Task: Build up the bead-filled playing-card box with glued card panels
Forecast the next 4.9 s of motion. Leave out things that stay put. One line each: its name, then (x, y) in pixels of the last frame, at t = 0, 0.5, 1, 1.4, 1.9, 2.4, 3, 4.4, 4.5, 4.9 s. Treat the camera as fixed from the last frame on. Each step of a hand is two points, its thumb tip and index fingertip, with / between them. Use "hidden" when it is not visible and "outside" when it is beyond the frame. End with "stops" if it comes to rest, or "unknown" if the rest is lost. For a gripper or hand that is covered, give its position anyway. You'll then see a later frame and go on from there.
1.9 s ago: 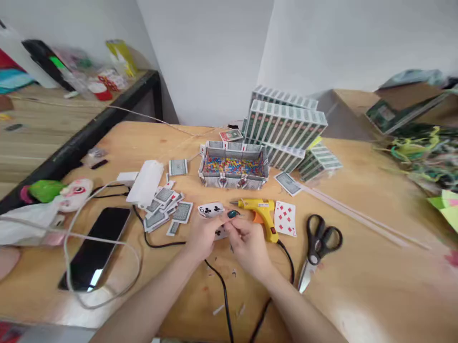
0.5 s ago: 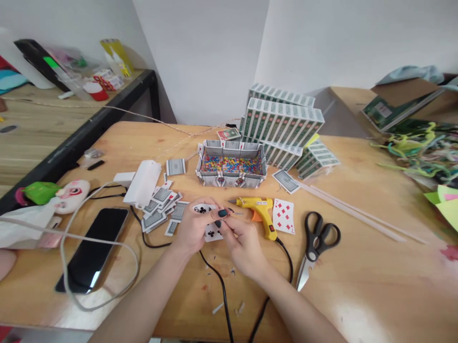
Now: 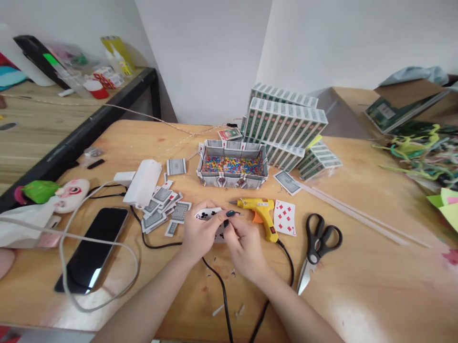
six of clubs playing card: (211, 219) (211, 219) (215, 218) (230, 207) (229, 217) (229, 220) (230, 227) (218, 216) (217, 216) (219, 222)
left hand: (230, 211)/(225, 214) (226, 206)/(218, 210) (228, 204)/(225, 206) (222, 203)/(224, 191) (222, 205)/(225, 197) (222, 206)/(225, 202) (216, 212)/(219, 213) (228, 213)/(225, 206) (230, 211)/(227, 209) (226, 207)/(228, 209)
right hand: (226, 226)/(229, 239) (226, 234)/(219, 240) (226, 217)/(219, 225) (242, 209)/(242, 196) (243, 205)/(242, 205) (242, 207)/(240, 203) (236, 212)/(237, 210) (226, 217)/(218, 219) (225, 218)/(217, 222) (225, 217)/(215, 216)

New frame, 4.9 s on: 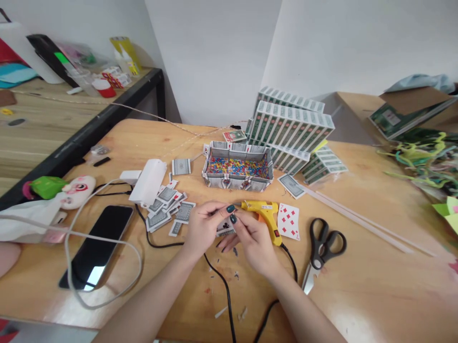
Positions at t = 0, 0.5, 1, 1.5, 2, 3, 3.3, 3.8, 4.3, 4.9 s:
six of clubs playing card: (225, 224) (228, 225) (229, 223) (230, 206) (231, 223) (232, 222) (229, 227) (224, 237) (228, 227) (232, 231)
left hand: (232, 209)/(234, 211) (234, 213)/(235, 217) (230, 210)/(231, 214) (226, 202)/(224, 208) (229, 209)/(227, 217) (222, 211)/(228, 207) (221, 213)/(225, 215) (216, 217)/(228, 223) (236, 211)/(238, 212) (234, 214)/(243, 215)
right hand: (231, 219)/(221, 217) (231, 224)/(226, 230) (234, 230)/(224, 226) (237, 213)/(241, 219) (242, 214)/(239, 211) (242, 215)/(239, 212) (240, 220)/(239, 221) (234, 218)/(220, 240) (233, 219)/(223, 224) (234, 215)/(226, 233)

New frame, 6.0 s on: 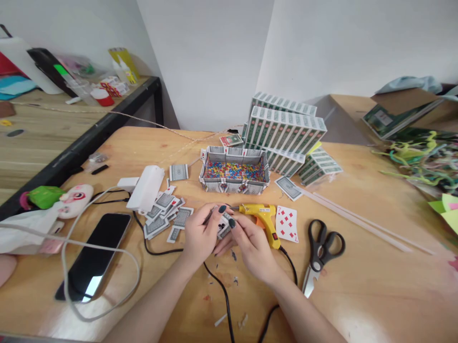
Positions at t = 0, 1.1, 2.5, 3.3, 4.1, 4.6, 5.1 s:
six of clubs playing card: (224, 224) (233, 216) (237, 219) (240, 222) (260, 210) (250, 214) (238, 220)
left hand: (220, 209)/(228, 210) (222, 220)/(234, 207) (223, 215)/(232, 195) (219, 217)/(231, 208) (230, 224)/(231, 216) (238, 236)/(237, 234) (233, 230)/(234, 230)
right hand: (231, 224)/(218, 221) (240, 216)/(240, 214) (244, 215)/(240, 216) (244, 213)/(234, 213) (266, 208)/(256, 197) (254, 212)/(249, 201) (238, 216)/(239, 204)

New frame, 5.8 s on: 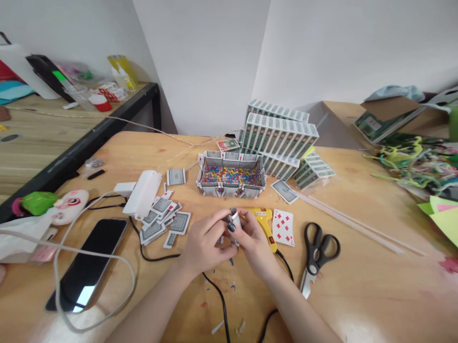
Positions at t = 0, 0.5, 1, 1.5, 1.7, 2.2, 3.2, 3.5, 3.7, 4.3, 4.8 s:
six of clubs playing card: (235, 225) (237, 222) (245, 217) (232, 216) (228, 208) (234, 220) (227, 217) stops
left hand: (230, 237)/(234, 229) (232, 236)/(235, 230) (225, 223)/(229, 217) (231, 233)/(239, 218) (230, 227)/(232, 206) (239, 242)/(235, 210) (223, 222)/(221, 207) (223, 223)/(222, 209) (224, 224)/(222, 209) (224, 223)/(227, 211) (221, 221)/(226, 206)
right hand: (231, 226)/(234, 214) (234, 226)/(238, 213) (235, 230)/(251, 207) (230, 232)/(246, 204) (237, 227)/(249, 199) (238, 234)/(245, 203) (232, 225)/(230, 218) (234, 224)/(231, 225) (235, 224)/(233, 229) (242, 224)/(235, 222) (240, 227)/(231, 219)

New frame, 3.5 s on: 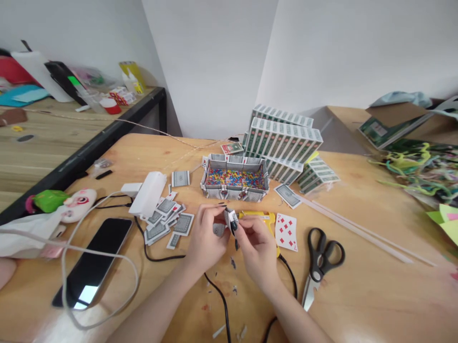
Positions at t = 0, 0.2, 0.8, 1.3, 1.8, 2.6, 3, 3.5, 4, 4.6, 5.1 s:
six of clubs playing card: (230, 220) (232, 221) (234, 223) (232, 220) (231, 217) (229, 235) (225, 250) (222, 250) (225, 230) stops
left hand: (226, 225)/(225, 211) (227, 226)/(226, 212) (227, 225)/(231, 213) (224, 223)/(230, 209) (224, 223)/(230, 207) (224, 215)/(220, 233) (232, 222)/(219, 243) (232, 222)/(215, 240) (227, 220)/(210, 235) (227, 220)/(214, 236) (227, 220)/(216, 235)
right hand: (237, 226)/(235, 227) (239, 227)/(237, 231) (246, 227)/(239, 225) (243, 229)/(235, 221) (241, 230)/(234, 221) (230, 238)/(231, 239) (230, 238)/(234, 253) (227, 241)/(237, 269) (236, 227)/(233, 237) (239, 227)/(237, 233) (239, 226)/(243, 233)

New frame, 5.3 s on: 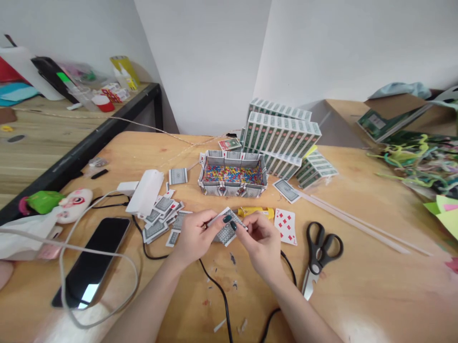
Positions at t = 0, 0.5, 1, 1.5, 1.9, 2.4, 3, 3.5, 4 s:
six of clubs playing card: (225, 228) (224, 230) (224, 227) (222, 223) (219, 219) (223, 225) stops
left hand: (226, 217)/(215, 234) (224, 217)/(216, 234) (221, 215)/(215, 230) (220, 210)/(218, 220) (218, 206)/(216, 216) (227, 209)/(221, 222) stops
right hand: (237, 225)/(243, 232) (236, 227)/(242, 231) (234, 225)/(240, 233) (239, 220)/(240, 236) (236, 225)/(225, 226) (240, 231)/(229, 225) (241, 232)/(233, 226) (242, 230)/(234, 228) (240, 231)/(233, 230)

